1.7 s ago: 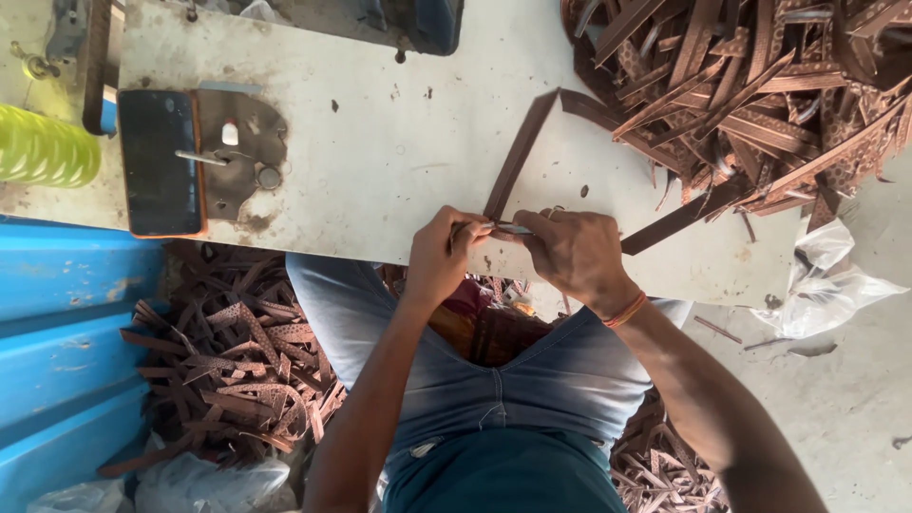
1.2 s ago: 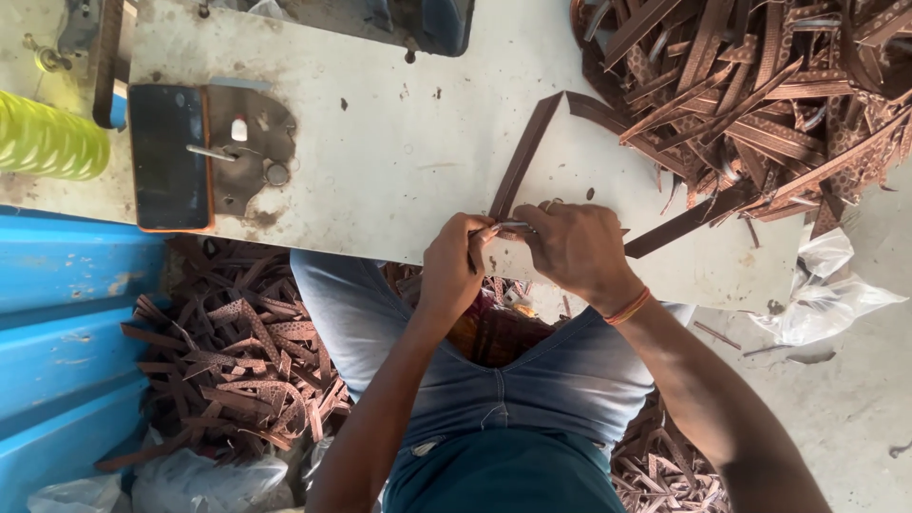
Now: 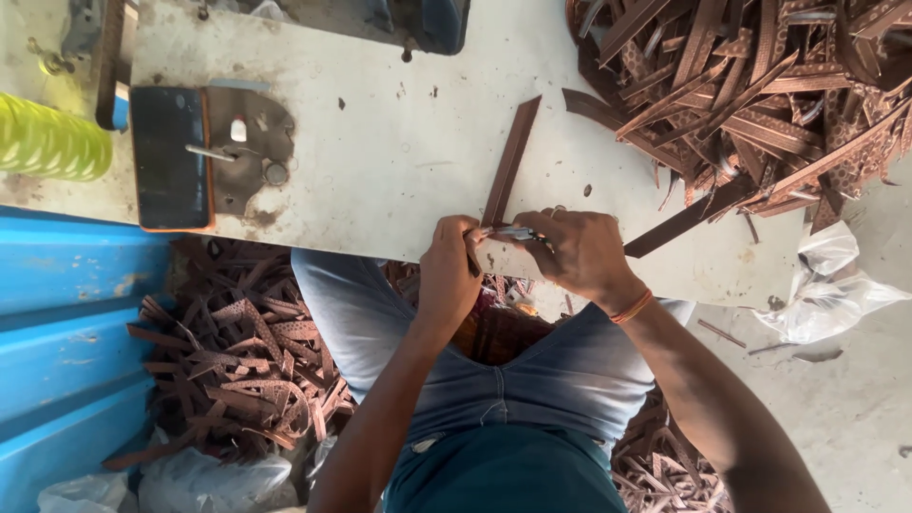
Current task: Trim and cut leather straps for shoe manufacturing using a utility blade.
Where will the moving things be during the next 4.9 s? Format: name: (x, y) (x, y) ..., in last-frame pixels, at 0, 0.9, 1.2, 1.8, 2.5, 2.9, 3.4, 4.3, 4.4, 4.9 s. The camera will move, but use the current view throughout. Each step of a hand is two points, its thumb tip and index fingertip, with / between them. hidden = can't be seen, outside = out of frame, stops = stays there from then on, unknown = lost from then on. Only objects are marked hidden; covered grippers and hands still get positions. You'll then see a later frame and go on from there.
left hand: (477, 232)/(471, 229) (468, 232)/(472, 231) (468, 234)/(471, 233) (472, 239)/(465, 237) (458, 231)/(461, 233) (453, 233)/(457, 235) (456, 238)/(457, 238) (447, 237)/(452, 238) stops
right hand: (516, 240)/(519, 225) (507, 234)/(509, 219) (508, 232)/(506, 223) (501, 233)/(505, 218) (502, 244)/(506, 226) (503, 246)/(508, 225) (498, 241)/(501, 224) (500, 247)/(503, 225) (498, 243)/(501, 223) (498, 241)/(496, 222)

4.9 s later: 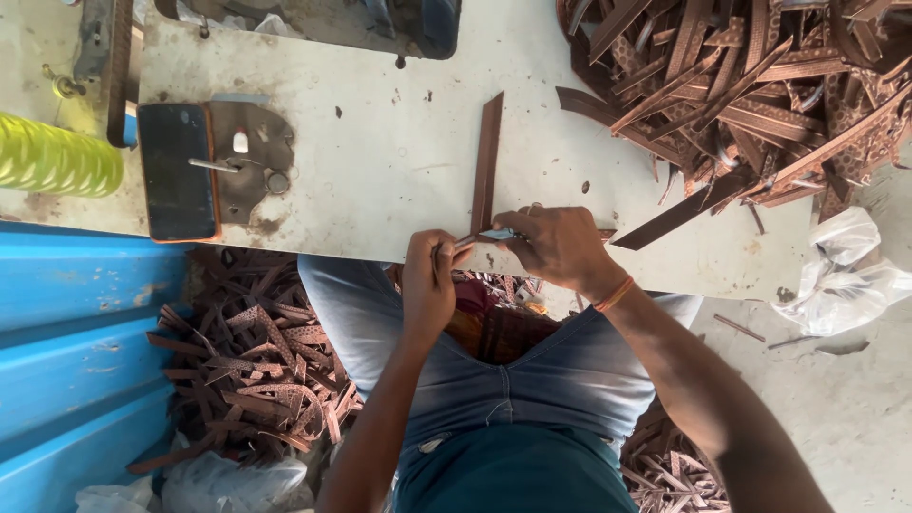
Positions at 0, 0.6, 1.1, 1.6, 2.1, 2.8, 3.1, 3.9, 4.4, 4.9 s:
small metal cutting tool: (502, 235) (496, 238) (493, 233) (519, 249) (570, 263) (786, 219) (838, 192) (617, 294) (574, 309) (583, 302)
brown V-shaped leather strap: (483, 204) (482, 207) (478, 206) (455, 220) (503, 205) hidden hidden hidden hidden hidden
brown V-shaped leather strap: hidden hidden hidden hidden hidden hidden hidden (553, 273) (508, 293) (519, 283)
left hand: (447, 243)/(451, 240) (443, 243)/(450, 243) (445, 244)/(452, 243) (405, 249)/(412, 248) (342, 317)/(353, 314) (477, 296)/(473, 292) (473, 298)/(471, 296) (519, 316)/(521, 314) (526, 319)/(523, 302) (513, 310)/(510, 301)
right hand: (500, 242)/(497, 223) (495, 248)/(494, 229) (488, 244)/(488, 222) (507, 260)/(516, 242) (567, 260)/(552, 246) (766, 190)/(779, 191) (821, 166)/(834, 164) (581, 283)/(586, 265) (540, 302)/(536, 286) (545, 302)/(546, 290)

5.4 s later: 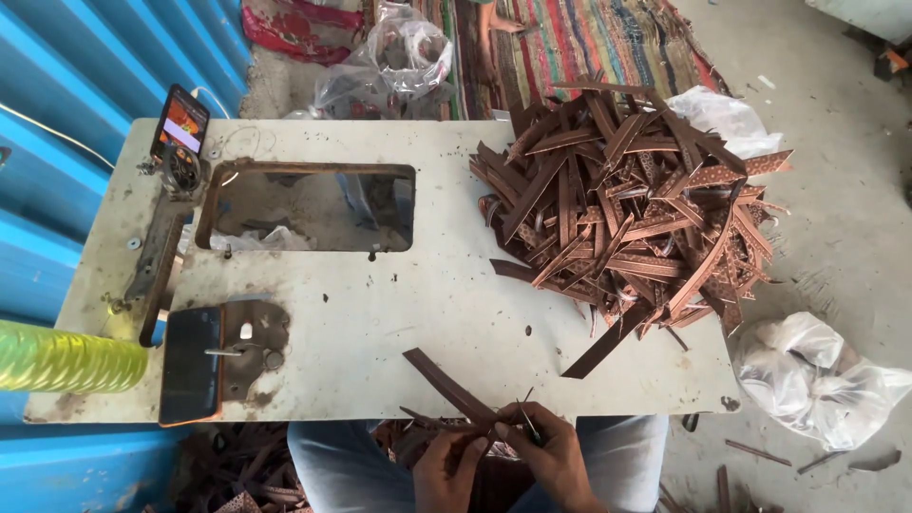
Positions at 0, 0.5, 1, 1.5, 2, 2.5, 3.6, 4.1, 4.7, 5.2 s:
small metal cutting tool: (530, 426) (531, 426) (528, 426) (533, 416) (546, 420) (483, 379) (496, 369) (494, 376) (502, 372) (484, 371)
brown V-shaped leather strap: (476, 412) (478, 414) (478, 413) (479, 398) (446, 357) (443, 364) (449, 344) (453, 337) (456, 344) (462, 343)
left hand: (478, 440)/(476, 430) (481, 442)/(477, 435) (481, 440)/(480, 431) (467, 417)/(463, 410) (432, 349)/(429, 339) (438, 383)/(434, 362) (461, 373)/(455, 366) (462, 377)/(453, 360) (457, 369)/(452, 365) (457, 369)/(456, 372)
right hand: (503, 427)/(503, 417) (502, 428)/(504, 418) (503, 427)/(504, 419) (507, 419)/(507, 409) (522, 426)/(519, 420) (487, 388)/(476, 360) (475, 373)/(478, 361) (492, 380)/(490, 362) (485, 374)/(493, 352) (485, 376)/(487, 361)

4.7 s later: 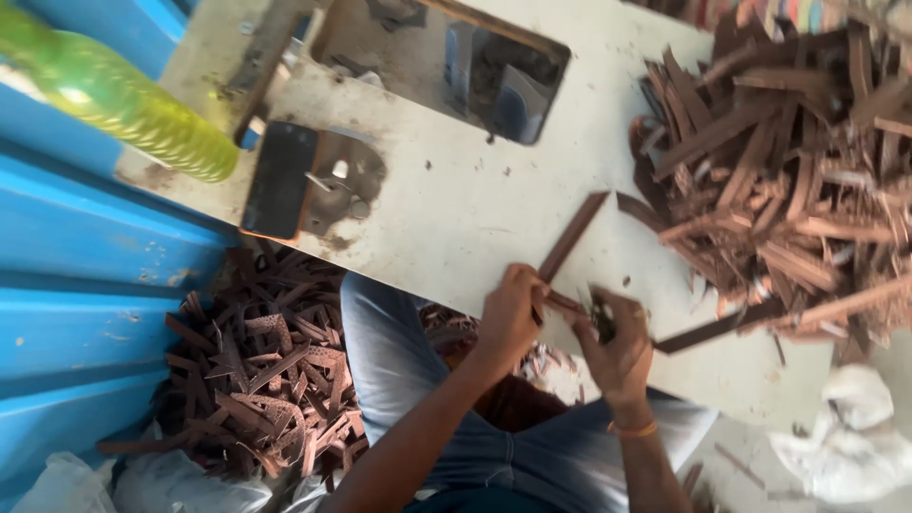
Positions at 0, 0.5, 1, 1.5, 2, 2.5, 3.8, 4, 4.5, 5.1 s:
small metal cutting tool: (600, 318) (580, 309) (571, 304) (566, 305) (564, 304) (567, 308) (567, 305) (565, 303) (572, 305) (577, 313)
right hand: (579, 312)/(599, 294) (579, 314)/(588, 299) (582, 307)/(578, 296) stops

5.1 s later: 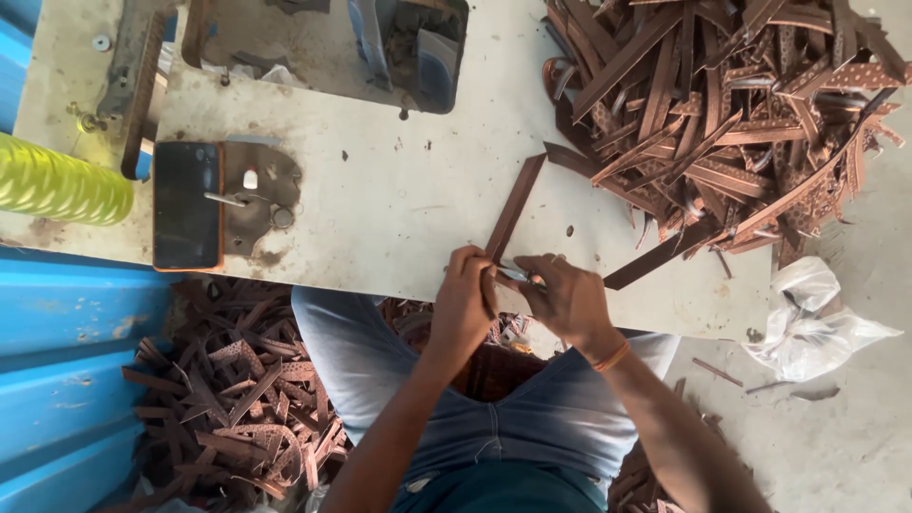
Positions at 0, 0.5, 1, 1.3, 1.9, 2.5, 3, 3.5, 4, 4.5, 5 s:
small metal cutting tool: (520, 276) (527, 280) (529, 276) (516, 274) (514, 272) (511, 269) (508, 270) (507, 269) (508, 273) (503, 275) (500, 268)
left hand: (494, 269)/(488, 268) (494, 274)/(488, 263) (488, 270)/(482, 271) (485, 270)/(481, 268) (484, 265)/(480, 266) (478, 261)/(477, 262) (477, 260)/(478, 263) (477, 262)/(482, 264) (465, 260)/(465, 261) (462, 256)/(465, 261) (465, 259)/(472, 264)

